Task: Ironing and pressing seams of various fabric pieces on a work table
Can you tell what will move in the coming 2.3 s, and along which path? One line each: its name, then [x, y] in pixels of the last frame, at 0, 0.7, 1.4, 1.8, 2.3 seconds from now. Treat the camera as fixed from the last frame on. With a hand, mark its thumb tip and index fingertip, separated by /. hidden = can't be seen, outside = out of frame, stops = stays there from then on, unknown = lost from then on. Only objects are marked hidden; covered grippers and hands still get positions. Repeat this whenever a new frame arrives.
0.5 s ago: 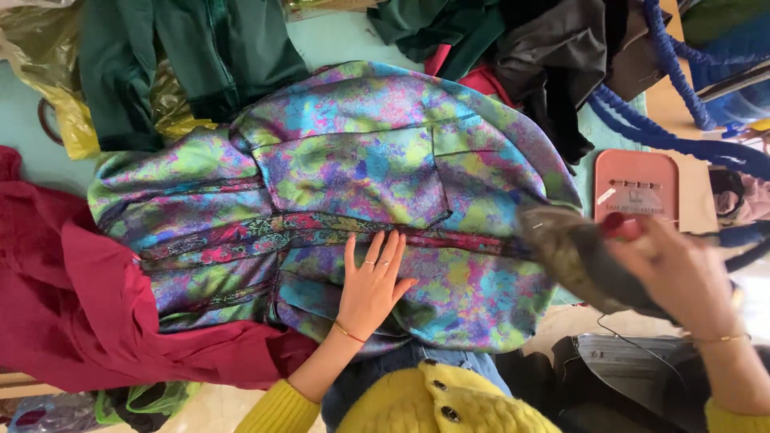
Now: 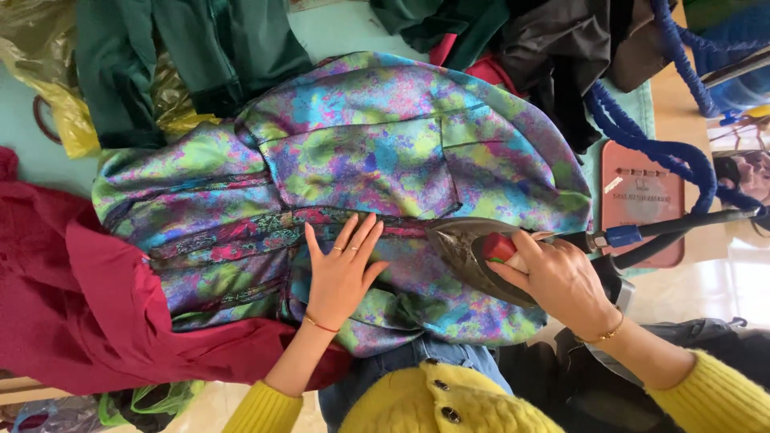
steam iron with red button: [515, 261] [467, 253] [468, 254] [460, 246] [481, 239]
left hand: [388, 260]/[382, 222] [313, 233]/[307, 200] [271, 221]/[257, 194] [279, 231]/[228, 191] [271, 232]/[229, 193]
right hand: [493, 269]/[521, 249] [433, 260]/[464, 247] [431, 259]/[464, 245] [421, 242]/[451, 224] [445, 225]/[474, 214]

